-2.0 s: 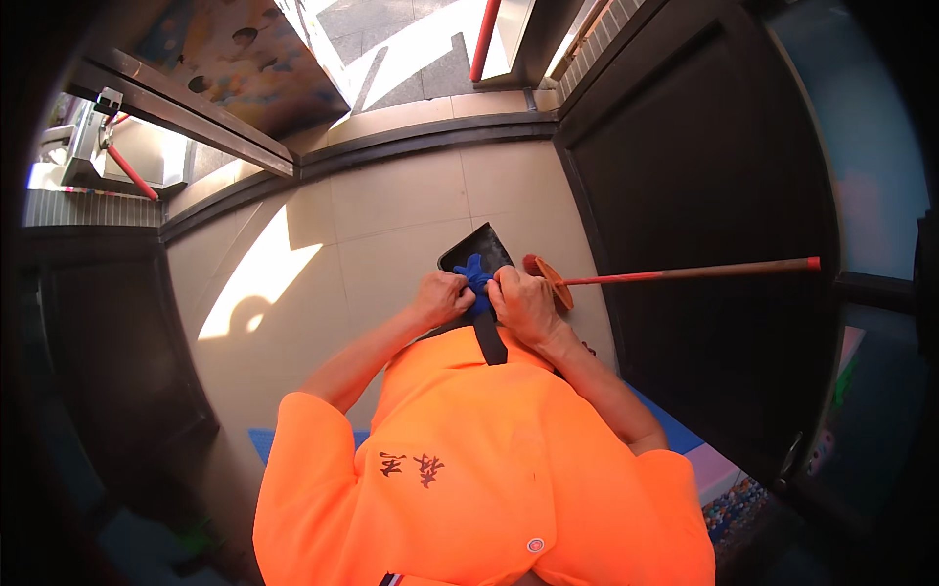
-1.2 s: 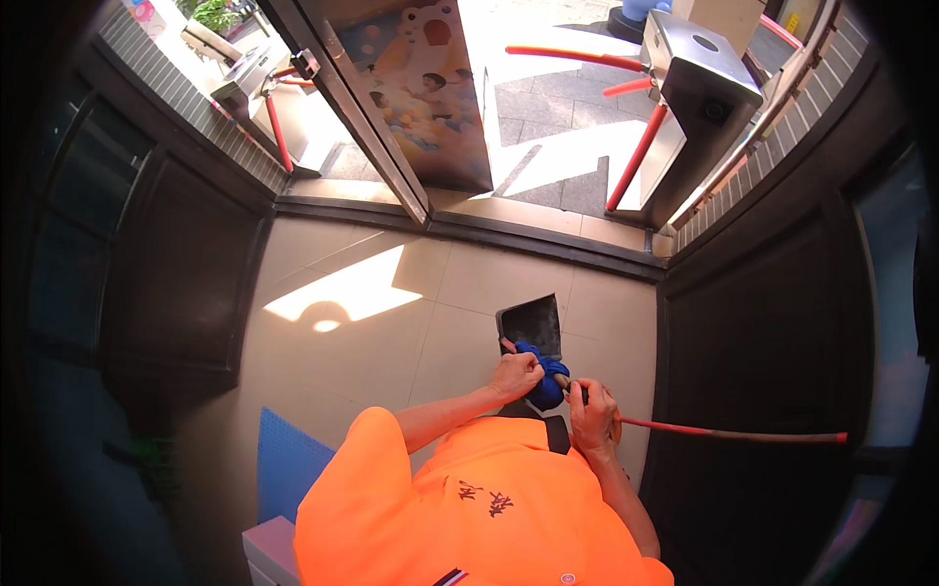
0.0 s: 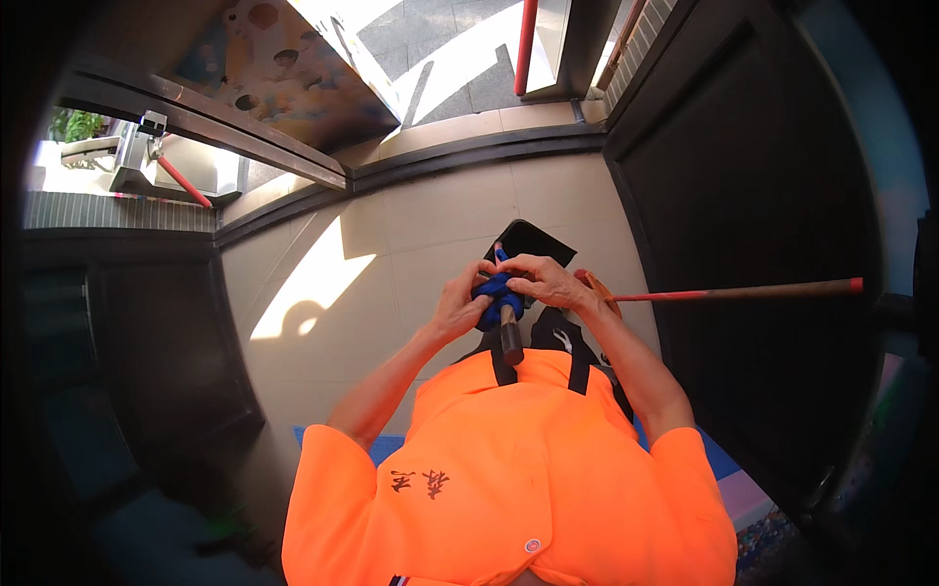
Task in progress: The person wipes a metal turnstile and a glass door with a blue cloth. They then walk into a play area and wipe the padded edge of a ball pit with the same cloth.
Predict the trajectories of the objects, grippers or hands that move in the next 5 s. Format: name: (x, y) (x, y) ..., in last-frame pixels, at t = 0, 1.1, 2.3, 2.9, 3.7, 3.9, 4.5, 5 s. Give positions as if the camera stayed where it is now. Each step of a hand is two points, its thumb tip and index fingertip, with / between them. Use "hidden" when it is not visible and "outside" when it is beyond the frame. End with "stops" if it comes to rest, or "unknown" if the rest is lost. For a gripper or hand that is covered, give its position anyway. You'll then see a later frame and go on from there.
blue cloth: (497, 294) (517, 304) (529, 255) (522, 240) (518, 262) stops
black long-handled dustpan: (528, 252) (552, 252) (546, 221) (548, 218) (542, 226) (540, 224) (533, 218) (535, 209)
left hand: (486, 297)/(493, 270) (517, 303)/(512, 297) (523, 275)/(523, 266) (523, 265)/(522, 248) (503, 248)/(510, 246) (504, 249)/(515, 248) (529, 253)/(528, 249) (523, 246)/(530, 244)
right hand: (513, 283)/(502, 269) (522, 280)/(507, 271) (541, 239)/(541, 236) (526, 246)/(537, 231) (530, 251)/(535, 243) (537, 251)/(534, 253) (541, 238)/(543, 233) (524, 236)/(526, 219)

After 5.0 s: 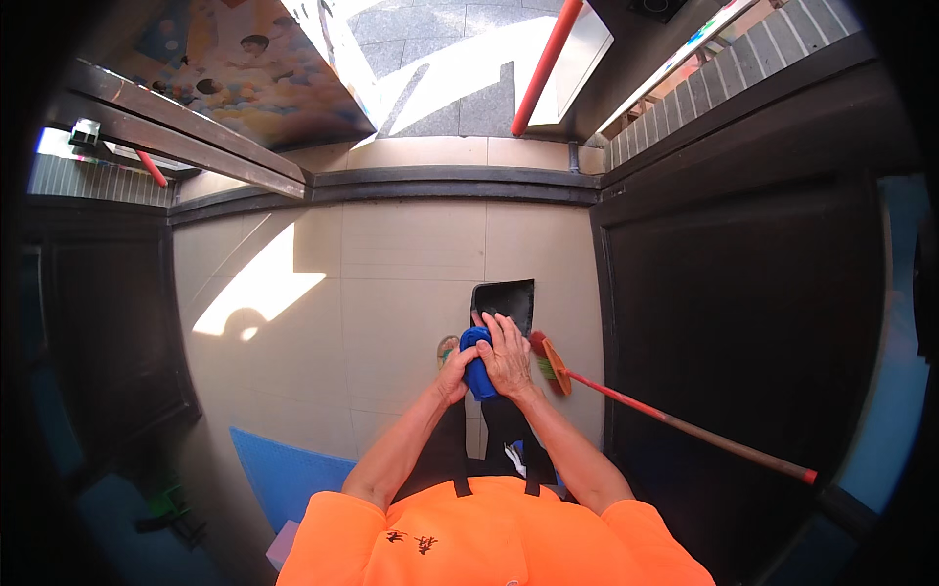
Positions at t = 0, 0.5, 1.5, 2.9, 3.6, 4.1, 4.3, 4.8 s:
blue cloth: (477, 363) (485, 360) (515, 395) (273, 277) (420, 154) hidden hidden outside
black long-handled dustpan: (503, 305) (513, 316) (513, 323) (513, 323) (513, 323) (513, 323) (513, 323) hidden
left hand: (481, 346)/(489, 341) (494, 361)/(485, 339) (507, 416)/(483, 383) (236, 273)/(248, 263) (335, 155)/(346, 164) unknown
right hand: (484, 340)/(490, 316) (496, 353)/(499, 341) (552, 363)/(543, 347) (313, 249)/(293, 252) (503, 191)/(508, 184) unknown

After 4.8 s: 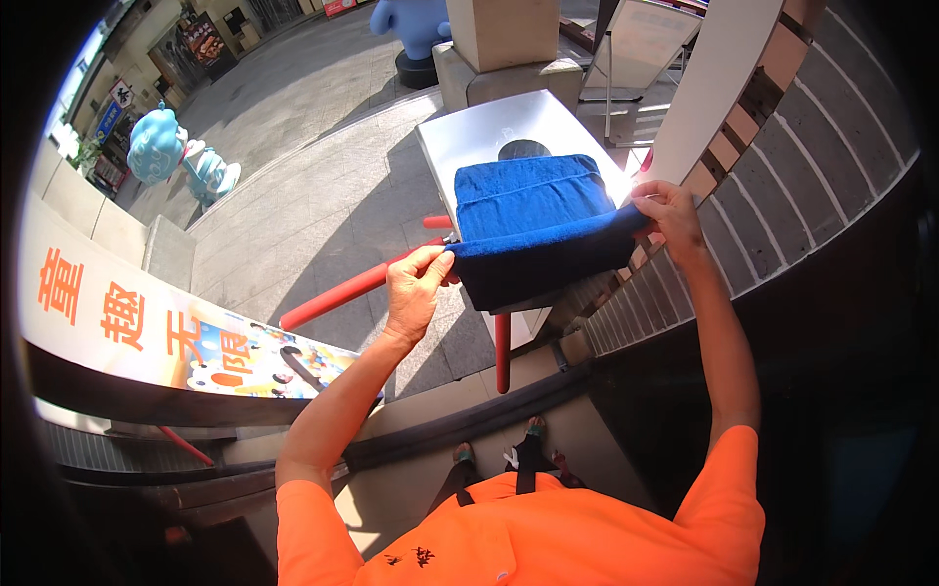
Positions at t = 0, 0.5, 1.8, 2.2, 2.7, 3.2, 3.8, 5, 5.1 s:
blue cloth: (537, 229) (493, 201) (472, 131) (556, 141) (521, 234) (408, 453) (324, 562) (162, 478) (143, 459)
left hand: (446, 250)/(455, 250) (447, 336)/(444, 320) (447, 446)/(450, 440) (469, 449)/(473, 441) (483, 447)/(489, 441) (415, 507)/(419, 498) outside/(363, 585) (220, 556)/(220, 553) (214, 553)/(214, 549)
right hand: (639, 194)/(632, 189) (466, 239)/(451, 211) (435, 147)/(434, 127) (537, 153)/(542, 131) (520, 254)/(507, 238) (407, 426)/(389, 434) (306, 553)/(316, 562) (153, 466)/(153, 469) (132, 445)/(131, 447)

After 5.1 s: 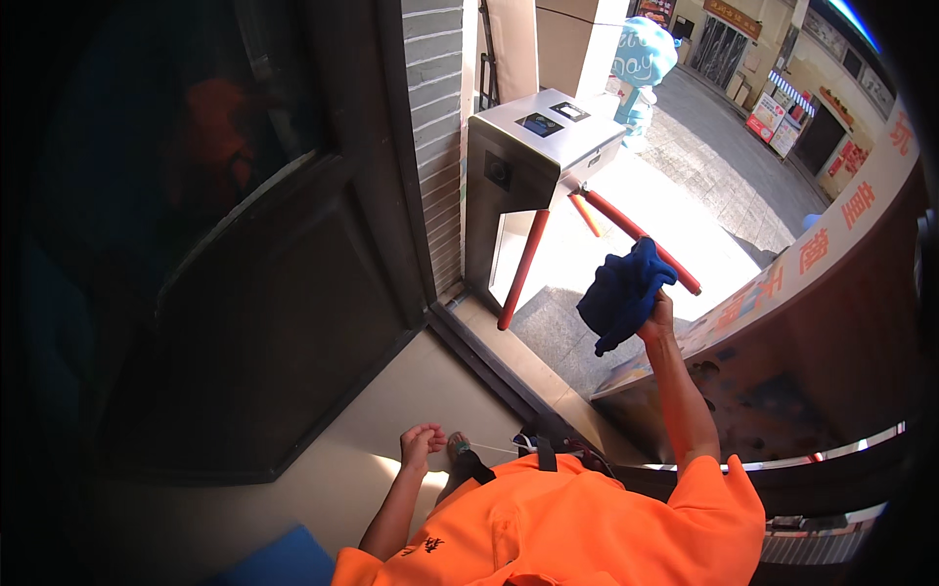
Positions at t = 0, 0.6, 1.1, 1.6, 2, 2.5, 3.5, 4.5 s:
blue cloth: (624, 294) (547, 145) (564, 108) (549, 139) (560, 109) (570, 141) (539, 126) (173, 307)
left hand: (431, 431)/(437, 427) (429, 369)/(431, 366) (472, 298)/(474, 297) (481, 303)/(485, 302) (472, 310)/(474, 309) (486, 296)/(489, 295) (476, 387)/(477, 380) (347, 490)/(349, 484)
right hand: (655, 277)/(637, 266) (529, 153)/(521, 147) (554, 111)/(552, 103) (536, 151)/(522, 140) (549, 105)/(548, 98) (568, 155)/(558, 142) (531, 123)/(537, 122) (183, 316)/(172, 309)

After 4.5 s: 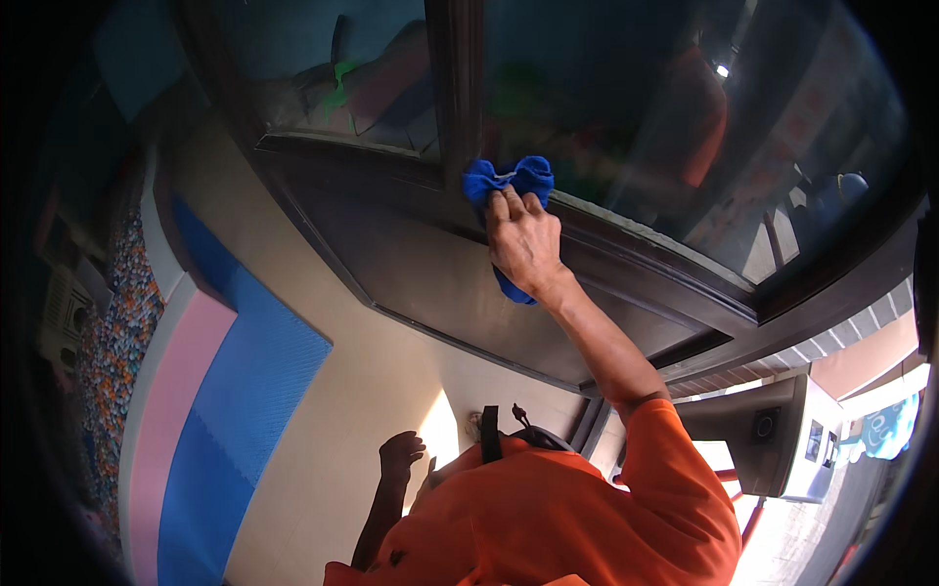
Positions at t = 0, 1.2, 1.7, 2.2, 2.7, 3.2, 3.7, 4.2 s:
blue cloth: (508, 202) (289, 167) (304, 150) (314, 145) (313, 144) (317, 148) (330, 147) (340, 145)
left hand: (407, 437)/(413, 434) (298, 404)/(304, 402) (316, 416)/(321, 413) (349, 416)/(332, 404) (360, 431)/(352, 420) (342, 454)/(341, 447) (360, 459)/(366, 464) (356, 455)/(360, 464)
right hand: (507, 222)/(505, 202) (277, 139)/(281, 134) (289, 119)/(299, 113) (299, 114)/(308, 108) (297, 114)/(306, 109) (300, 113)/(308, 107) (303, 111)/(313, 101) (312, 108)/(319, 97)

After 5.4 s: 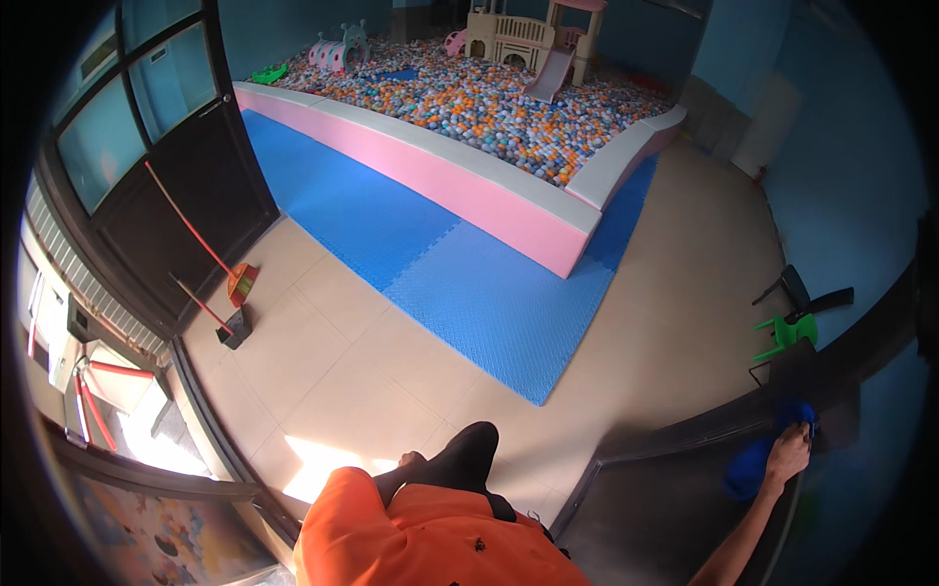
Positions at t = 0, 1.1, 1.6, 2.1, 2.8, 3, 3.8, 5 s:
blue cloth: (763, 456) (761, 448) (757, 445) (745, 395) (475, 311) (428, 302) (387, 247) (346, 229)
left hand: (428, 461)/(422, 465) (424, 506)/(418, 507) (411, 498)/(406, 499) (400, 471)/(399, 476) (362, 407)/(368, 410) (361, 436)/(368, 438) (339, 296)/(345, 297) (339, 224)/(348, 230)
right hand: (799, 424)/(799, 431) (798, 409)/(801, 414) (793, 410)/(796, 413) (758, 408)/(755, 404) (482, 279)/(480, 286) (426, 270)/(426, 275) (379, 231)/(379, 236) (343, 232)/(346, 235)

